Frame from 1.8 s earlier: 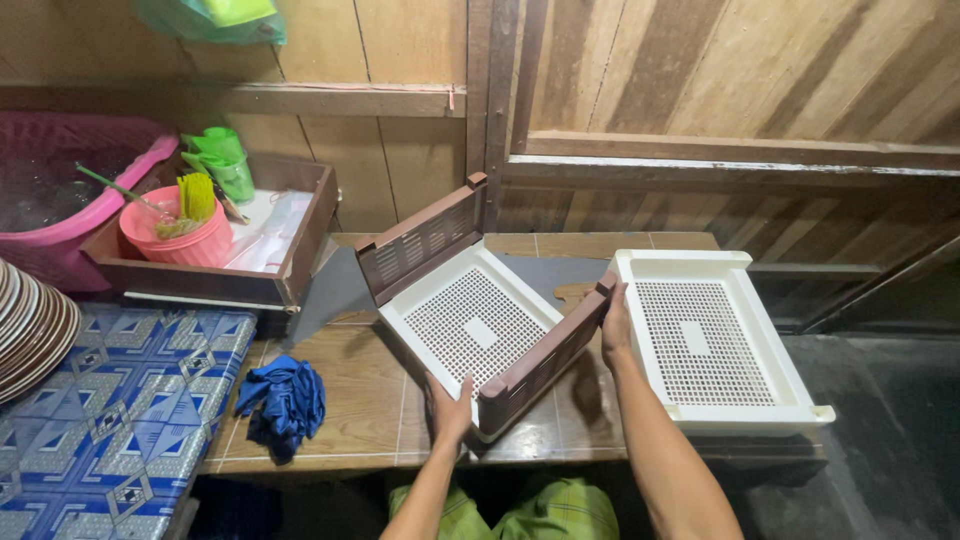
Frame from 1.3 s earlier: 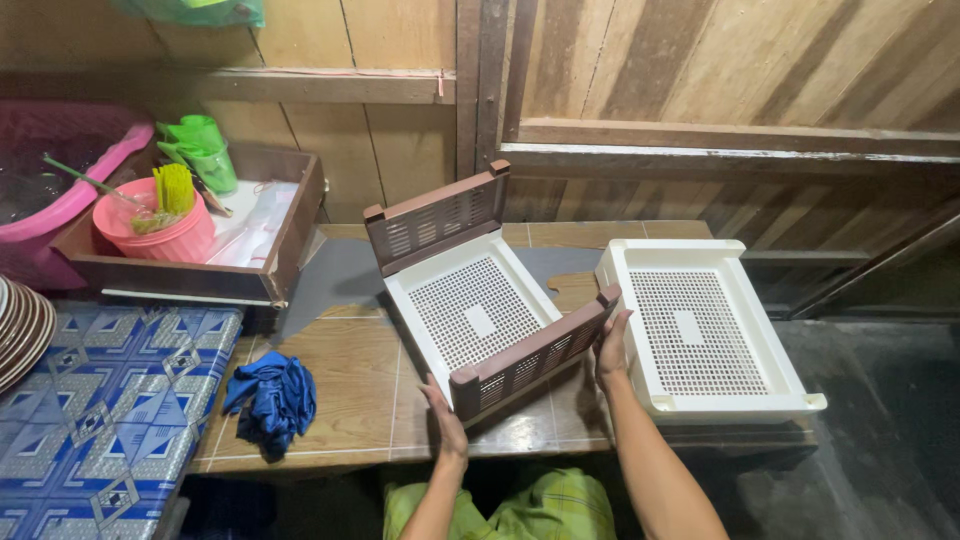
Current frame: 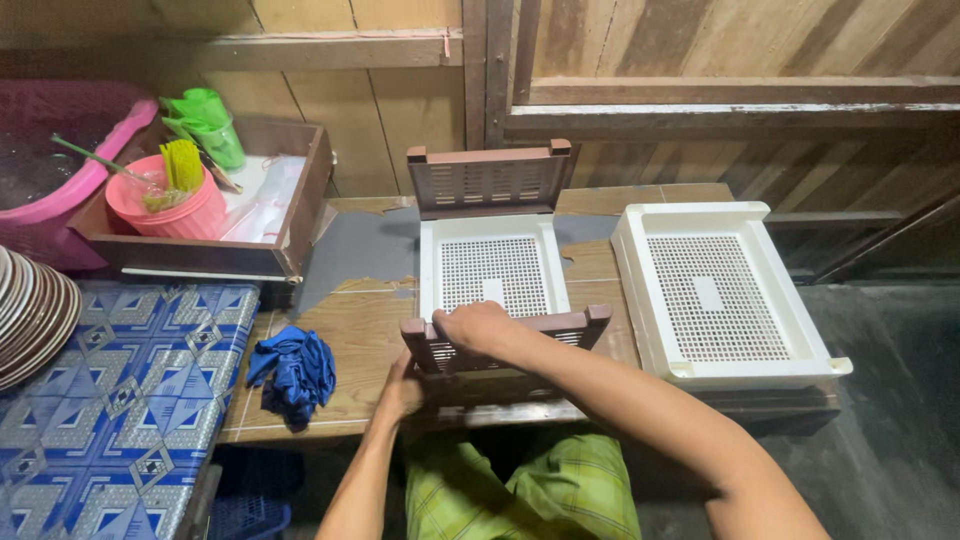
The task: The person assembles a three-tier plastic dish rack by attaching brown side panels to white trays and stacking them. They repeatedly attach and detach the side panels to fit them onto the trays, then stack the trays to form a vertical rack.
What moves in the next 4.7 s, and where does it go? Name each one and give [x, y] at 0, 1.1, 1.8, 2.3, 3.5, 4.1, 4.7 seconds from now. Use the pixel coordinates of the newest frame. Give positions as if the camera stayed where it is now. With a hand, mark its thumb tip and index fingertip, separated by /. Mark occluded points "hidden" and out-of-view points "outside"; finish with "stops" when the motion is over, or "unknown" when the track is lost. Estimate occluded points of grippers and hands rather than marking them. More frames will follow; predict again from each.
white perforated tray: [492, 291] [519, 271] stops
brown slotted side panel: [507, 348] [503, 342] [507, 315] [475, 298] [735, 275] [716, 287] [717, 287]
left hand: [452, 376]/[443, 348] [415, 355]/[417, 334] [405, 317]/[423, 315] [449, 318]/[410, 300] [727, 285]/[704, 260] [738, 302]/[708, 278] [640, 333]/[630, 316]
right hand: [449, 329]/[449, 321] [590, 331]/[576, 316] [606, 302]/[585, 304] [567, 329]/[555, 324] [786, 274]/[791, 257] [745, 295]/[760, 276] [707, 287]/[724, 264]

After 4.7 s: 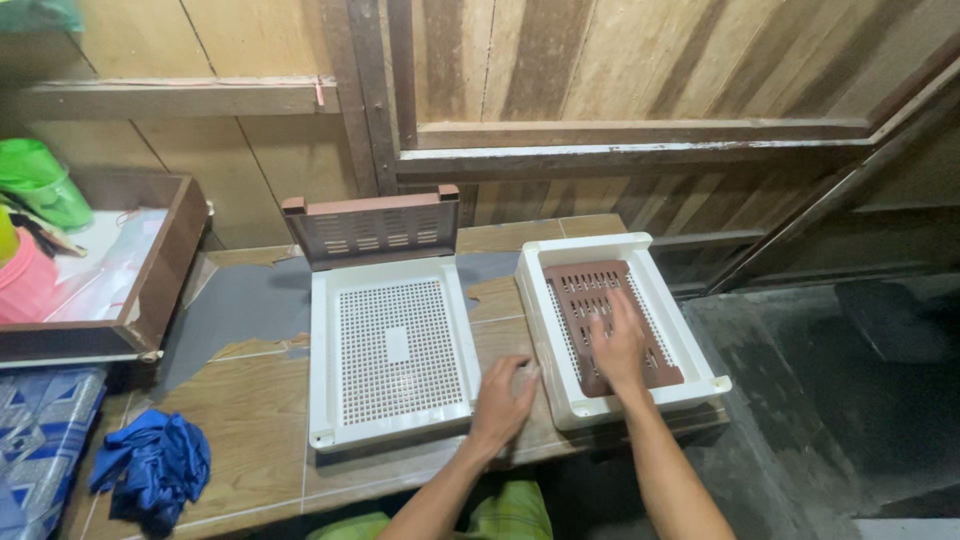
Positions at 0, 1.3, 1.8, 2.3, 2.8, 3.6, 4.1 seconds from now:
white perforated tray: [396, 343] [363, 377] [361, 378] [345, 383] [349, 377] stops
brown slotted side panel: [375, 229] [424, 253] [464, 289] [456, 288] [469, 319] [466, 320] [473, 313]
left hand: [535, 376]/[526, 359] [398, 456]/[322, 458] [320, 438]/[267, 413] [434, 430]/[408, 406] [397, 428]/[383, 423] [456, 439]/[451, 398] [460, 434]/[456, 392]
right hand: [596, 320]/[609, 297] [460, 408]/[437, 377] [409, 440]/[408, 413] [472, 367]/[494, 340] [455, 413]/[480, 390] [459, 404]/[465, 397] [468, 391]/[474, 385]

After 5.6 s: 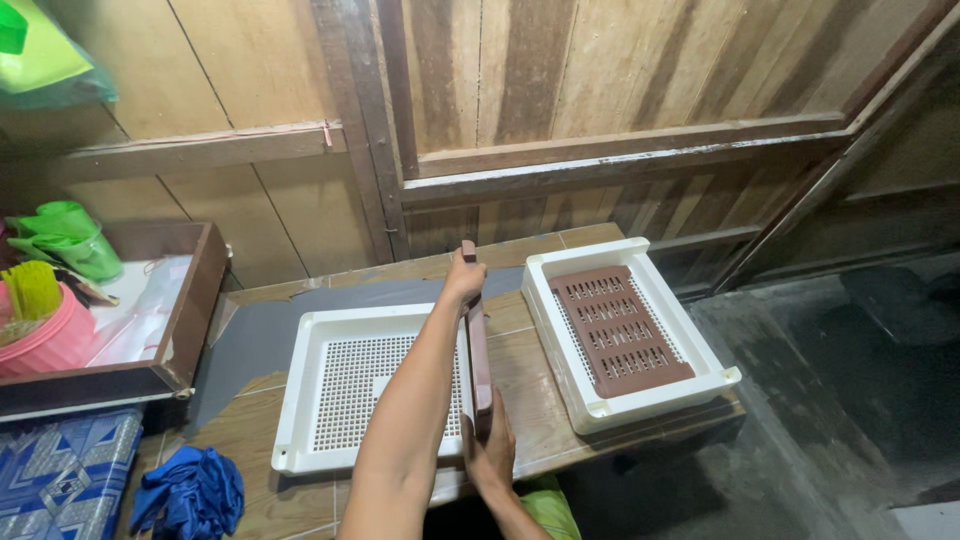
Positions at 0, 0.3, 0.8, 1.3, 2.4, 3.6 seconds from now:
brown slotted side panel: [477, 337] [480, 331] [453, 335] [443, 347] [623, 315] [610, 331]
left hand: [482, 267]/[472, 248] [484, 255]/[472, 235] [435, 313]/[427, 293] [410, 331]/[389, 319] [624, 329]/[588, 316] [418, 438]/[368, 466]
right hand: [467, 416]/[496, 384] [477, 415]/[492, 381] [465, 424]/[489, 370] [499, 373]/[507, 338] [667, 322]/[671, 306] [473, 390]/[454, 378]

